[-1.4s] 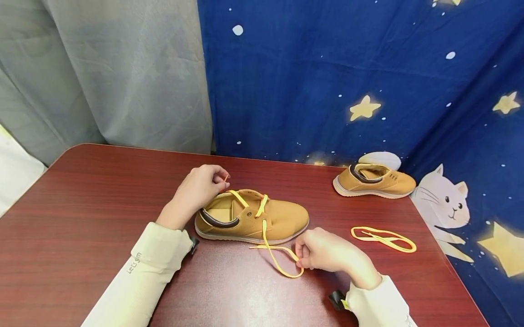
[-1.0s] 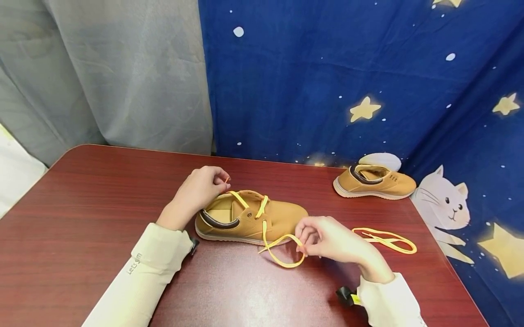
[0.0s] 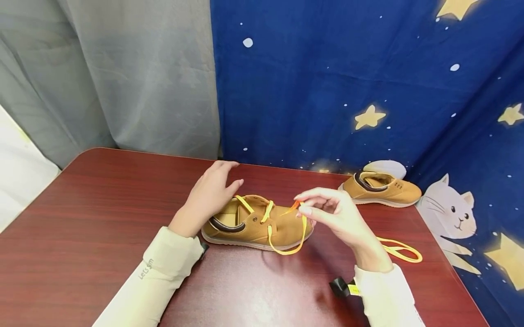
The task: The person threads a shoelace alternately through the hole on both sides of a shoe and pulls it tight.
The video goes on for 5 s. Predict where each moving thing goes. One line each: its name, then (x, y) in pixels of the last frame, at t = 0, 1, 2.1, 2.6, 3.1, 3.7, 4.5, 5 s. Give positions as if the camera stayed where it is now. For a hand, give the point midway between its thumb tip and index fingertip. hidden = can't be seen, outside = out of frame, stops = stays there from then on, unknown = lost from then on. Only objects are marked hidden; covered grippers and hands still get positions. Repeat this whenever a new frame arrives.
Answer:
left hand: (236, 172) (262, 188) (262, 186) (256, 198) (256, 197) (255, 196) (252, 210) (251, 209)
right hand: (295, 208) (271, 174) (260, 190) (262, 191) (261, 190) (260, 192) (262, 199) (263, 200)

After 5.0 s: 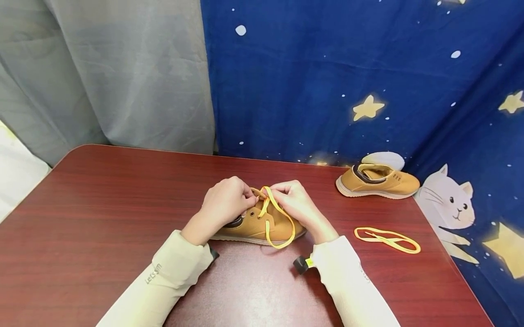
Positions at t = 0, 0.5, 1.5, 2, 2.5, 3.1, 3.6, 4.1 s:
yellow shoelace: (269, 218) (268, 217) (265, 209) (262, 207) (250, 207) (245, 211) stops
left hand: (248, 205) (239, 205) (200, 218) (178, 234) (158, 261) (143, 288) (163, 293) (200, 269)

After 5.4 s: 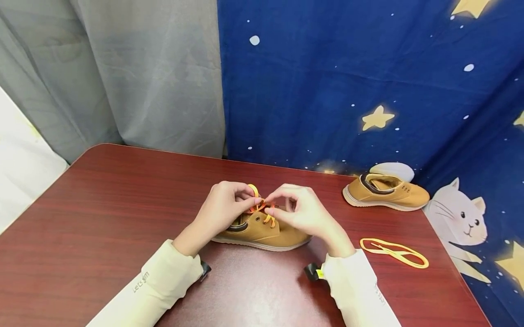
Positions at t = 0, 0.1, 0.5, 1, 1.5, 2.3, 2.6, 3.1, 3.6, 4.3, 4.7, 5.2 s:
yellow shoelace: (262, 210) (261, 209) (262, 208) (260, 209) (262, 207) (262, 212) (261, 214) (259, 220) stops
left hand: (254, 201) (253, 202) (254, 207) (251, 213) (252, 215) (249, 225) (248, 224) (248, 224) (248, 223) (248, 223) (249, 221) (232, 187)
right hand: (262, 209) (258, 213) (257, 221) (257, 222) (259, 226) (258, 235) (256, 246) (250, 268) (241, 294) (232, 325) (229, 307) (225, 296)

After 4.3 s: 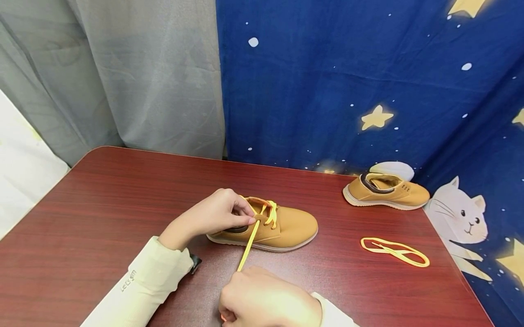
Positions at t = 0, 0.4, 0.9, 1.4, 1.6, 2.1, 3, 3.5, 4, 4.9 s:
left hand: (249, 223) (249, 221) (232, 188) (234, 200) (236, 200) (236, 185) (246, 197) (247, 213) (246, 211) (248, 200)
right hand: (233, 325) (230, 307) (227, 296) (242, 241) (257, 221) (263, 197) (257, 197) stops

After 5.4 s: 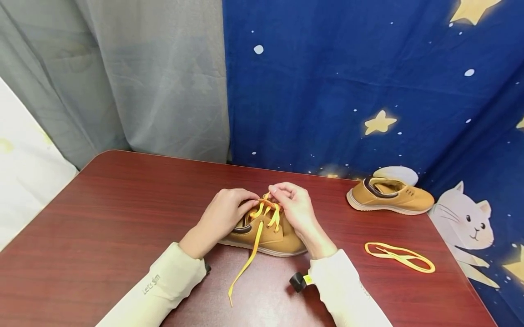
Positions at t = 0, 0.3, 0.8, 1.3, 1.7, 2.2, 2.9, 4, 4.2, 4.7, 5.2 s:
tan leather shoe: (265, 232) (266, 232) (266, 232) (265, 233) (265, 232) (265, 233) (263, 232) (237, 221) (224, 215) (199, 205) (195, 203)
yellow shoelace: (263, 222) (263, 222) (262, 222) (262, 221) (261, 221) (263, 223) (187, 195) stops
left hand: (254, 202) (254, 201) (254, 201) (254, 202) (254, 202) (254, 203) (254, 208) (214, 215) (201, 207) (176, 197) (172, 195)
right hand: (264, 190) (262, 189) (260, 193) (269, 173) (275, 170) (292, 195) (284, 234) (256, 224) (243, 218) (218, 208) (224, 207)

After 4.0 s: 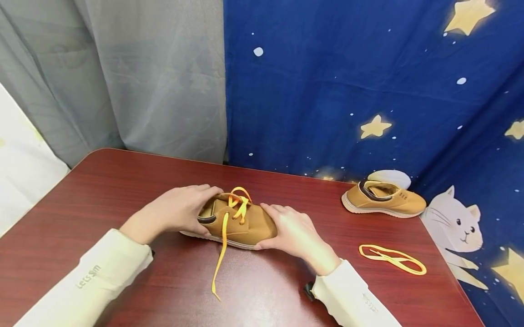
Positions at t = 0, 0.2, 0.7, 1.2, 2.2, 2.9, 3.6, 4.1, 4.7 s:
tan leather shoe: (233, 223) (221, 216) (195, 206) (191, 204) stops
tan leather shoe: (383, 200) (383, 200) (383, 200) (383, 200) (383, 201) (381, 202) (350, 211) (336, 221) (306, 235)
left hand: (210, 216) (197, 208) (172, 197) (168, 196) (292, 221) (333, 213) (324, 206) (308, 219) (278, 233)
right hand: (252, 226) (239, 220) (215, 209) (220, 208) (359, 193) (362, 199) (327, 211) (312, 216) (311, 231)

